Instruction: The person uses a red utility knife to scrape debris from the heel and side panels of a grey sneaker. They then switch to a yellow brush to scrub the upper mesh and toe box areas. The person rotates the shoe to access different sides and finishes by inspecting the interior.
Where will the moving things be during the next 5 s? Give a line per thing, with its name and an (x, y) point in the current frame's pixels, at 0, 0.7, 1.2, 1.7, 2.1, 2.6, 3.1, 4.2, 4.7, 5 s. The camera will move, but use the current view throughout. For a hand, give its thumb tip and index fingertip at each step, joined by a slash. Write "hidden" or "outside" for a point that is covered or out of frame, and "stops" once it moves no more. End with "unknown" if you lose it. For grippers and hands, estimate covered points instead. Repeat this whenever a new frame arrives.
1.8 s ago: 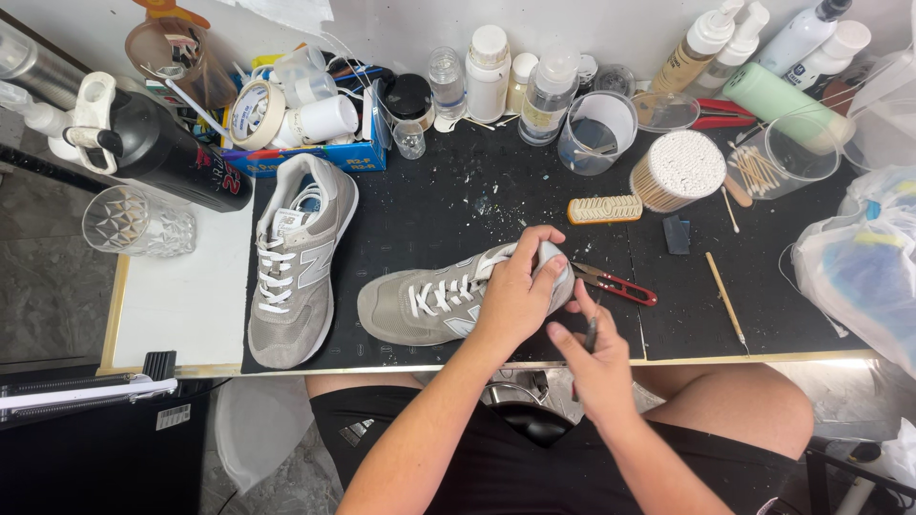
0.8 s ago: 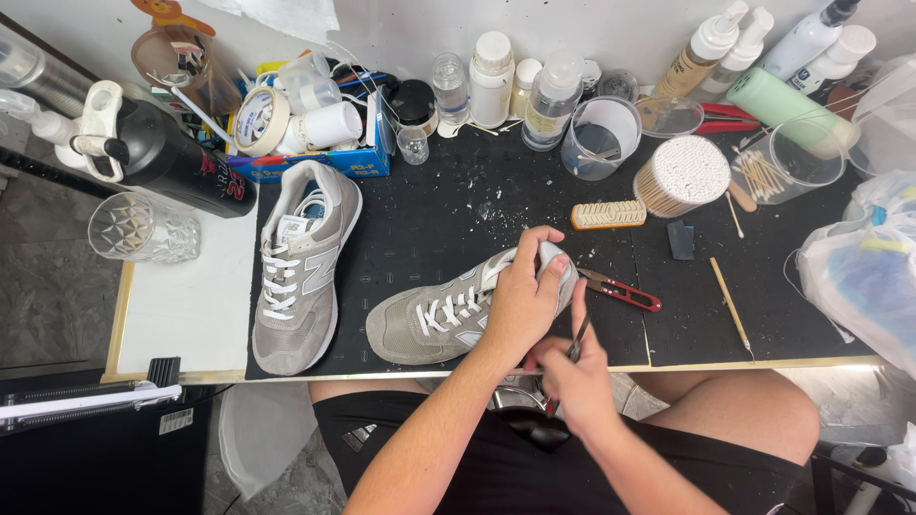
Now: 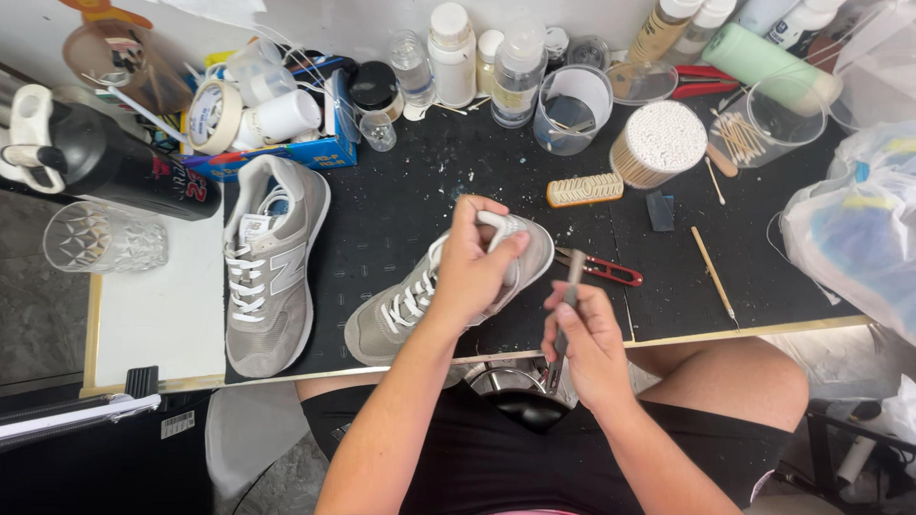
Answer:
red and grey utility knife: (564, 318) (544, 326) (536, 326) (536, 323) (535, 324) (530, 318) (529, 314) (575, 274) stops
left hand: (524, 233)/(503, 208) (518, 242)/(503, 220) (520, 241)/(506, 218) (519, 238)/(507, 218) (518, 238)/(506, 215) (519, 235)/(504, 213) (515, 231)/(505, 210) (541, 244)/(556, 226) stops
right hand: (564, 309)/(557, 287) (539, 290)/(542, 266) (538, 294)/(538, 273) (536, 293)/(540, 273) (537, 293)/(540, 272) (531, 301)/(534, 278) (530, 303)/(532, 278) (555, 295)/(560, 281) (547, 280)/(559, 278) (548, 281)/(559, 278)

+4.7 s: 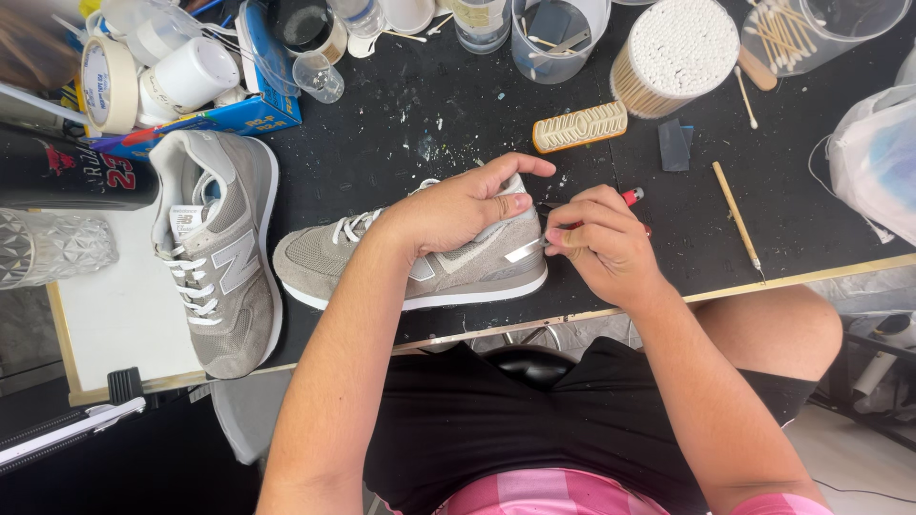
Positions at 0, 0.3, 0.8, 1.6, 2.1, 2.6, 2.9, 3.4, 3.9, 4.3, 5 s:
grey suede sneaker with white laces: (418, 260) (418, 262) (417, 261) (413, 251) (424, 252) (428, 250) (426, 250) (411, 263) (412, 238) (399, 251) (405, 250)
red and grey utility knife: (572, 229) (571, 232) (572, 231) (572, 221) (575, 226) (576, 226) (579, 221) (658, 208) (660, 184) (657, 184) (642, 196)
left hand: (532, 201)/(554, 175) (533, 201)/(554, 174) (534, 185)/(550, 162) (530, 170)/(544, 153) (533, 169)/(548, 153) (533, 164)/(547, 147) (532, 165)/(548, 150) (543, 273)/(562, 175) (551, 190)/(531, 185) (534, 213)/(527, 173) (454, 255)/(417, 220)
right hand: (543, 240)/(557, 239) (544, 243)/(557, 241) (545, 242)/(558, 238) (547, 230)/(557, 226) (547, 238)/(556, 234) (548, 237)/(556, 233) (550, 232)/(559, 228) (648, 200)/(656, 177) (650, 179)/(658, 168) (642, 180)/(653, 169) (625, 187)/(635, 174)

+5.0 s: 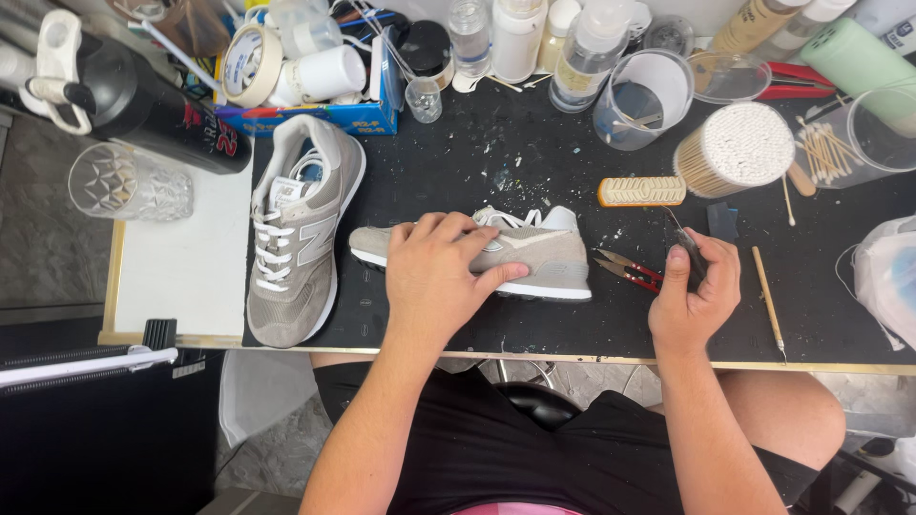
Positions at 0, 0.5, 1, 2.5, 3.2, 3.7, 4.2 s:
grey suede sneaker with white laces: (475, 257) (487, 286) (504, 251) (519, 244) stops
red and grey utility knife: (691, 257) (646, 281) (589, 295) (624, 263) (610, 283) (587, 302) (581, 299)
left hand: (520, 271)/(491, 234) (452, 245)/(412, 217) (440, 208)/(432, 167) (546, 321)/(498, 246) (520, 288)/(504, 249) (503, 279)/(503, 240) (500, 284)/(499, 241)
right hand: (677, 247)/(688, 238) (630, 271)/(637, 261) (587, 300)/(590, 288) (622, 275)/(615, 252) (612, 307)/(602, 249) (578, 314)/(569, 289) (558, 307)/(563, 289)

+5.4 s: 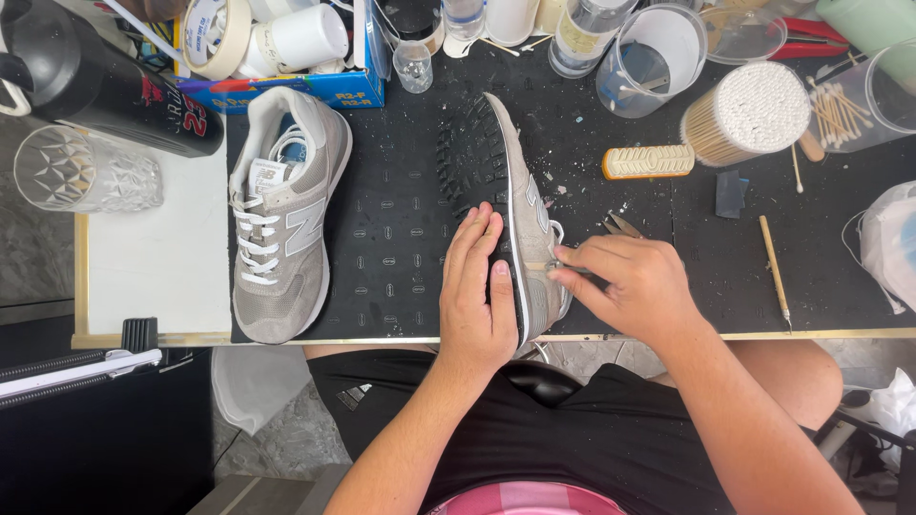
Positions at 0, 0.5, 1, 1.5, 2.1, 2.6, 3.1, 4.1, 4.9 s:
red and grey utility knife: (584, 270) (583, 247) (598, 246) (599, 250) (597, 248) (600, 264) (603, 268) (605, 264) (582, 276)
right hand: (552, 276)/(562, 257) (572, 243)/(569, 244) (548, 248)/(570, 249) (547, 252)/(568, 256) (545, 246)/(566, 250) (549, 262)/(564, 266) (552, 267)/(567, 271) (555, 257)/(569, 263) (542, 306)/(528, 253)

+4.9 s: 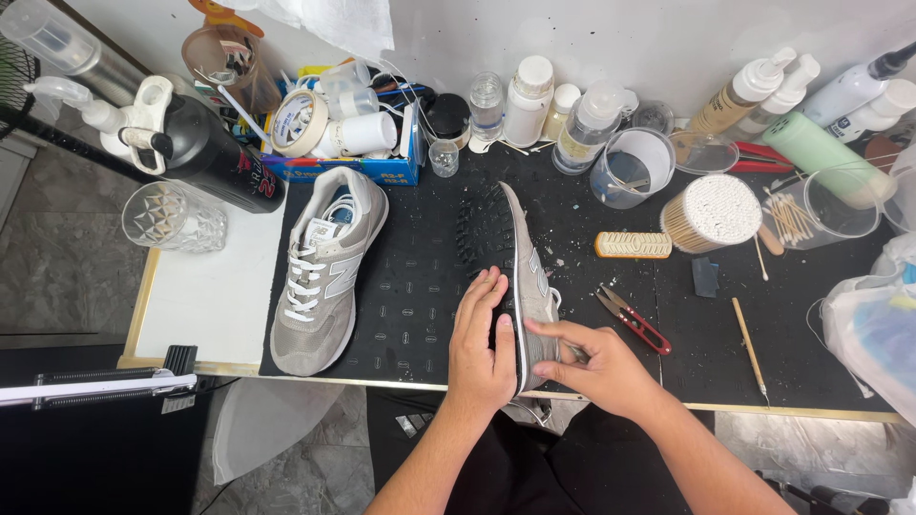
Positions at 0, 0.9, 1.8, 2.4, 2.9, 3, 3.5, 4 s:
red and grey utility knife: (575, 349) (575, 341) (566, 310) (574, 317) (576, 318) (578, 318) (580, 314) (591, 307)
left hand: (502, 315)/(502, 279) (498, 317)/(498, 281) (510, 318)/(494, 277) (497, 314)/(493, 276) (497, 297)/(491, 269) (498, 297)/(489, 264) (503, 295)/(493, 260) (517, 288)/(499, 250)
right hand: (540, 375)/(528, 326) (543, 355)/(532, 322) (548, 317)/(546, 297) (555, 328)/(554, 309) (556, 324)/(553, 307) (555, 322)/(554, 305) (559, 319)/(559, 303) (570, 313)/(567, 297)

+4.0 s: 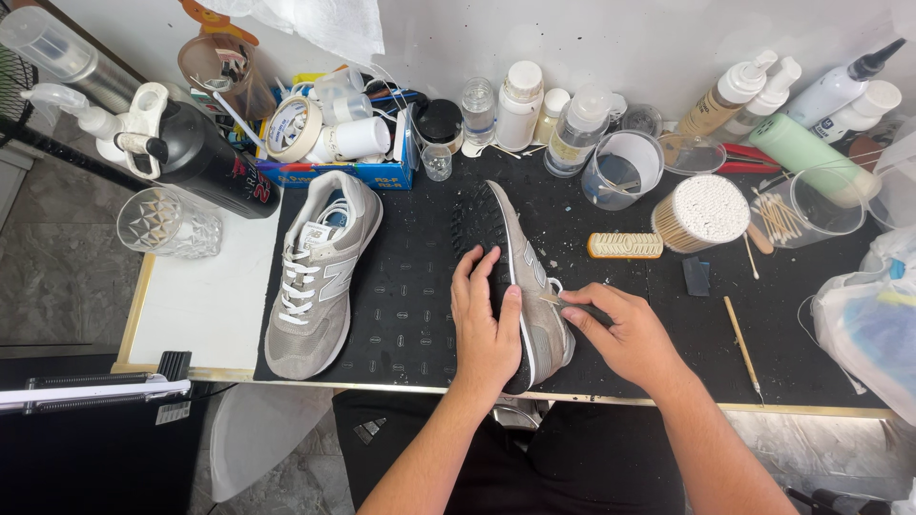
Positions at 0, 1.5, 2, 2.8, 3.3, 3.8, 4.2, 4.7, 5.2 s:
red and grey utility knife: (587, 309) (577, 319) (574, 311) (582, 323) (577, 314) (581, 322) (580, 314) (583, 328) (580, 316)
right hand: (566, 314)/(563, 299) (549, 321)/(546, 308) (547, 314)/(545, 306) (547, 327)/(546, 318) (545, 316)/(544, 313) (547, 324)/(548, 317) (543, 316)/(547, 309) (547, 331)/(548, 322) (545, 317)/(546, 312)

